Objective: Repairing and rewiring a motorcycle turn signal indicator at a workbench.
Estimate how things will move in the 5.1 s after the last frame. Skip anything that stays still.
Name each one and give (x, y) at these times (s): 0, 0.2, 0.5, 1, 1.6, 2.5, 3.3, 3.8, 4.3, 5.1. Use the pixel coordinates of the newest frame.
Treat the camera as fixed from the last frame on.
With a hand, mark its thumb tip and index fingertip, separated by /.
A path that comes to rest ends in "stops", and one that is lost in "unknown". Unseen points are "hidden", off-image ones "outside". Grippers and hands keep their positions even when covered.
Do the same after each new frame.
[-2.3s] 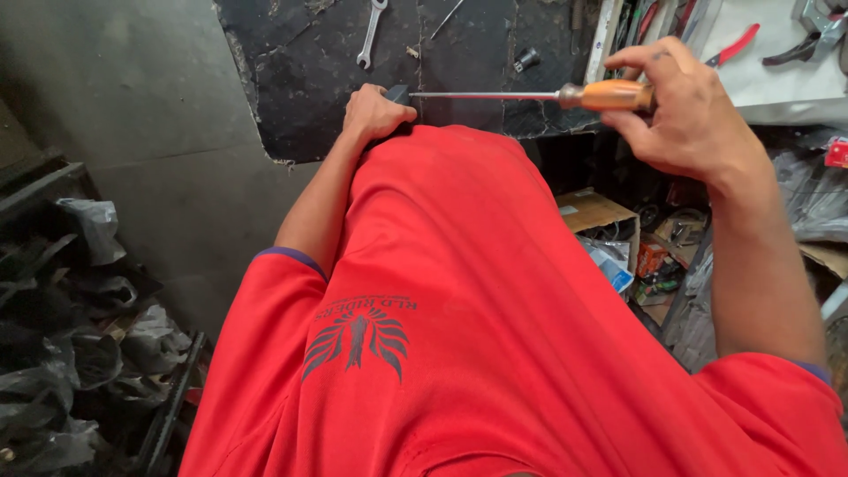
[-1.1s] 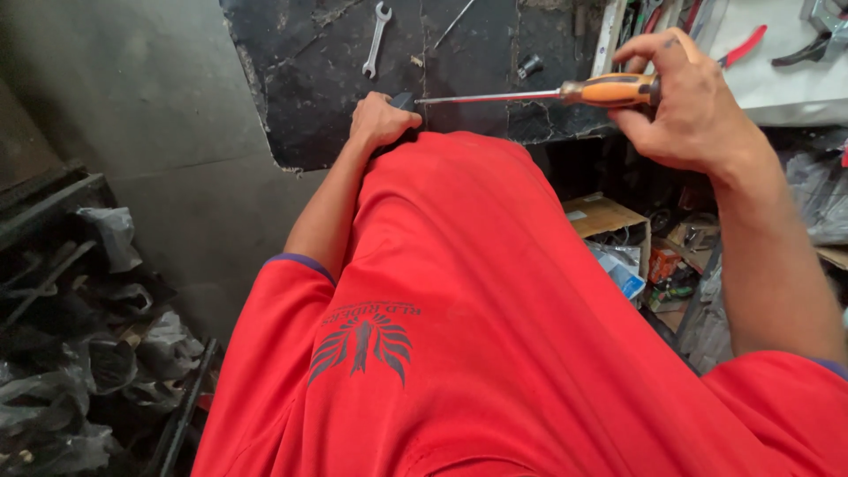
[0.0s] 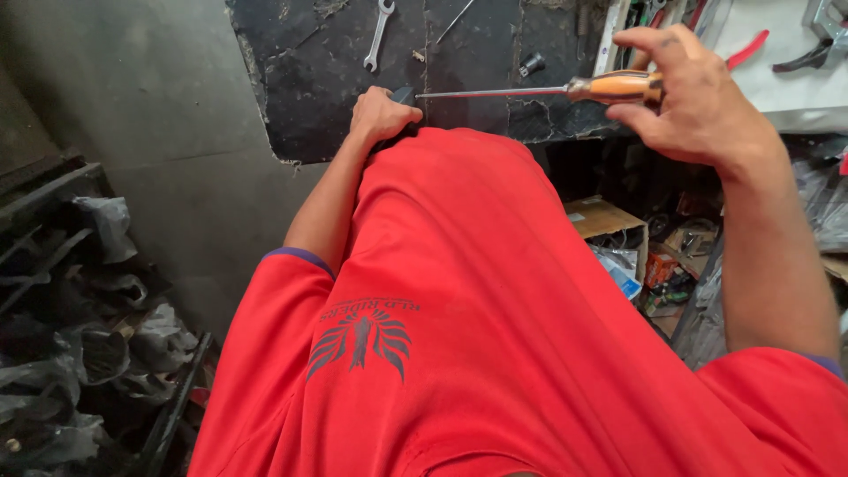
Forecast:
long orange-handled screwdriver: (554, 90) (559, 92) (562, 94) (580, 83) (590, 85) (589, 79) (598, 84) (635, 70) (562, 82) (837, 120)
black turn signal housing: (404, 101) (404, 97) (402, 93) (396, 92) (390, 94) (392, 93) (392, 87) (391, 83) (432, 77) (452, 74)
clear turn signal lens: hidden hidden hidden hidden hidden hidden hidden hidden (420, 73) (449, 56)
left hand: (415, 115)/(394, 110) (415, 113)/(395, 111) (413, 111)/(393, 109) (412, 106)/(391, 106) (406, 110)/(381, 104) (407, 109)/(383, 103) (408, 104)/(385, 101) (409, 95)/(386, 91) (446, 93)/(421, 74) (469, 99)/(443, 58)
right hand: (608, 103)/(621, 38) (622, 87)/(627, 44) (611, 94)/(616, 50) (617, 65)/(618, 34) (616, 81)/(625, 24) (639, 45)/(635, 22) (634, 46)/(635, 47) (659, 86)/(658, 65) (540, 133)/(552, 133) (463, 83)/(459, 79)

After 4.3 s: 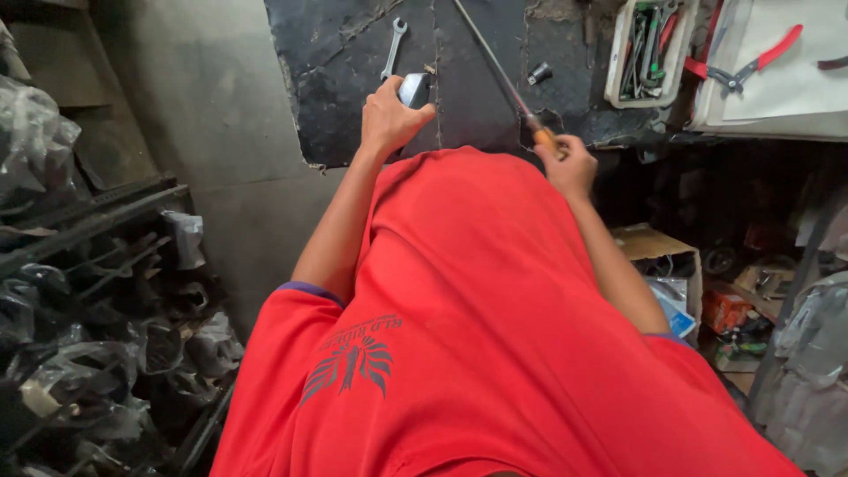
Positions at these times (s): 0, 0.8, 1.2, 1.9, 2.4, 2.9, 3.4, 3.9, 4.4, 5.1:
long orange-handled screwdriver: (506, 82) (642, 83) stops
black turn signal housing: (416, 93) (436, 87) (426, 86) (420, 86) (472, 73) (479, 68) (505, 73) (510, 75) (519, 91) (527, 100)
clear turn signal lens: (404, 90) (426, 71) (414, 71) (404, 65) (452, 56) (457, 67) (477, 82) (482, 73) (429, 16) outside
left hand: (429, 106)/(408, 91) (451, 109)/(422, 74) (443, 103)/(408, 75) (423, 83)/(420, 67) (473, 72)/(470, 45) (466, 42)/(465, 11) (483, 133)/outside (492, 123)/(489, 5) (454, 67)/outside outside
right hand: (547, 139)/(562, 137) (449, 95)/(447, 92) (465, 93)/(464, 94) (480, 113)/(479, 107) (457, 106)/(468, 55) (470, 77)/(460, 53) (504, 71)/(472, 61) (515, 67)/(485, 54) (531, 78)/(494, 79) (546, 85)/(498, 95)

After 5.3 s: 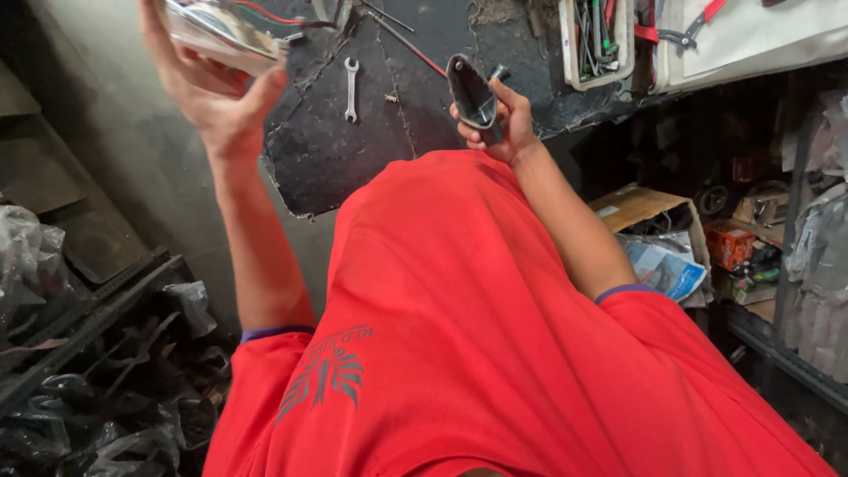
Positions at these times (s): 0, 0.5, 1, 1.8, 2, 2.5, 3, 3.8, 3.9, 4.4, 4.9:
black turn signal housing: (473, 97) (463, 73) (453, 40) (396, 27) stops
clear turn signal lens: (223, 42) (318, 85) (362, 115) (405, 107) (407, 106) (348, 108) (373, 125) (367, 113) stops
chrome reflector with amber bulb and wire: (232, 23) (325, 82) (367, 113) (446, 92) (443, 88) (463, 44) (442, 70) (503, 32) (515, 45) (519, 119) (505, 136)
left hand: (277, 71)/outside (345, 130)/(278, 29) (383, 172)/(339, 47) (431, 160)/(388, 33) (433, 162)/(384, 30) (363, 158)/(298, 60) (370, 123)/(361, 103) (385, 91)/(411, 94) (388, 84)/(405, 80) (455, 68)/(464, 59) (393, 14)/(411, 15)
right hand: (498, 75)/(456, 97) (478, 55)/(458, 67) (460, 33)/(477, 24) (473, 85)/(452, 91) (494, 72)/(430, 78) (497, 24)/(432, 38) (499, 48)/(403, 48) (546, 10)/(482, 11) (557, 24)/(498, 26) (528, 101)/(524, 94) (506, 108)/(491, 107)

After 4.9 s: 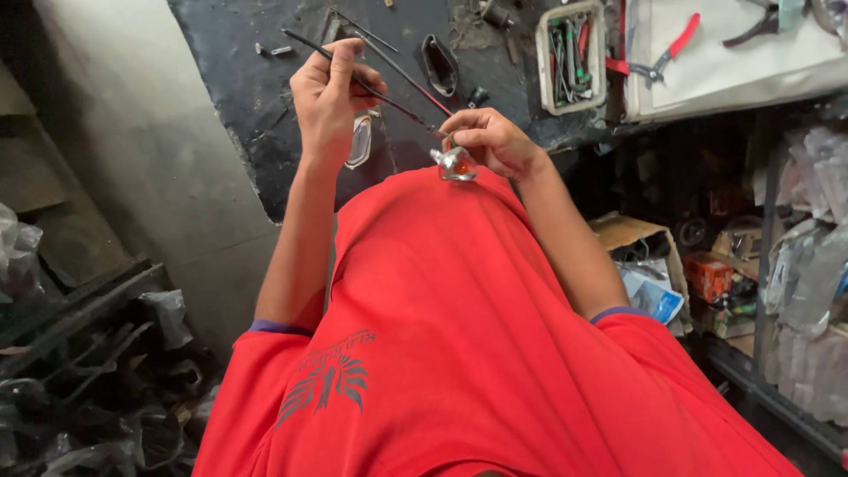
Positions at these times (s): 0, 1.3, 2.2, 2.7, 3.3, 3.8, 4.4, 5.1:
chrome reflector with amber bulb and wire: (456, 163) (431, 151) (364, 136) (392, 145) (465, 127) (583, 186) (618, 158) (610, 189)
orange Livfast battery box: (709, 276) (709, 276) (709, 276) (709, 276) (709, 276) hidden hidden (697, 145)
left hand: (341, 45)/(362, 47) (232, 47)/(276, 43) (323, 79)/(342, 79) (404, 128)/(401, 101) (463, 158)/(468, 146) (552, 194)/(553, 190) (592, 190)/(591, 181) (588, 218)/(595, 216)
right hand: (458, 136)/(445, 134) (398, 116)/(402, 131) (383, 110)/(371, 96) (398, 109)/(391, 99) (466, 157)/(473, 146) (577, 174)/(570, 169) (629, 122)/(619, 120) (681, 157)/(696, 147)

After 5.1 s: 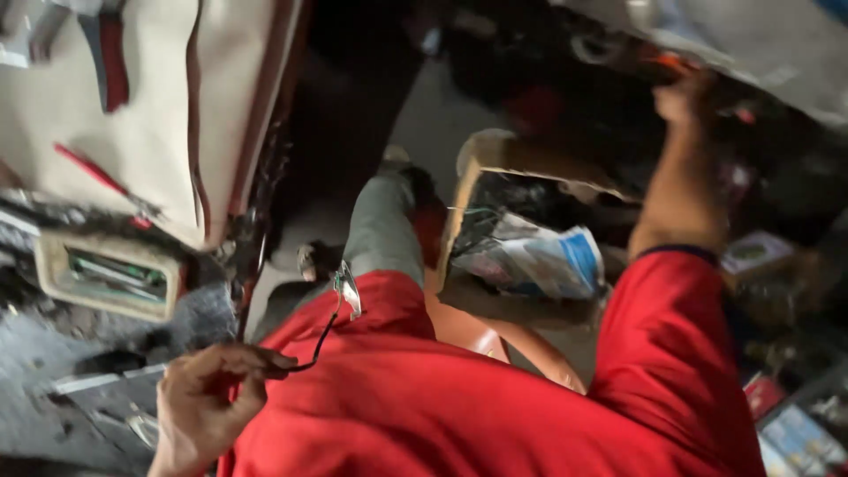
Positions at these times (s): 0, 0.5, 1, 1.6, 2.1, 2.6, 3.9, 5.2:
chrome reflector with amber bulb and wire: (348, 288) (378, 245) (372, 282) (235, 327) outside outside outside (123, 331)
orange Livfast battery box: (676, 64) (779, 246) (694, 272) (497, 312) (134, 303) outside outside outside
open cardboard box of packets: (537, 238) (537, 238) (537, 238) (537, 238) (537, 238) (537, 238) (419, 238) outside
left hand: (256, 372)/(266, 367) (280, 310)/(288, 307) (309, 309)/(311, 310) (209, 335)/(217, 336) outside outside outside (14, 321)/(16, 320)
right hand: (666, 82)/(696, 56) (807, 241)/(809, 232) (681, 285)/(715, 275) (504, 328)/(531, 324) (216, 296)/(234, 282) outside (349, 136)/(383, 120) (57, 358)/(61, 353)

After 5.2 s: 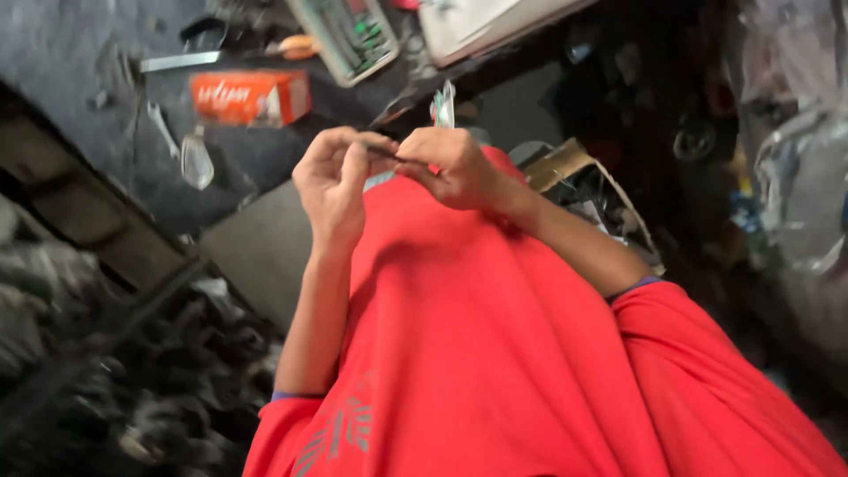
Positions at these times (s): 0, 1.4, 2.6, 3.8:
chrome reflector with amber bulb and wire: (444, 106) hidden (140, 326) hidden
red and black test leads with clips: hidden (458, 173) (315, 95) (342, 104)
blue and white utility knife: hidden (124, 223) (124, 223) outside
left hand: (358, 144)/(362, 138) (239, 329)/(242, 321) (99, 313)/(83, 311) (127, 256)/(123, 233)
right hand: (396, 173)/(398, 165) (415, 198)/(399, 211) (310, 136)/(323, 122) outside

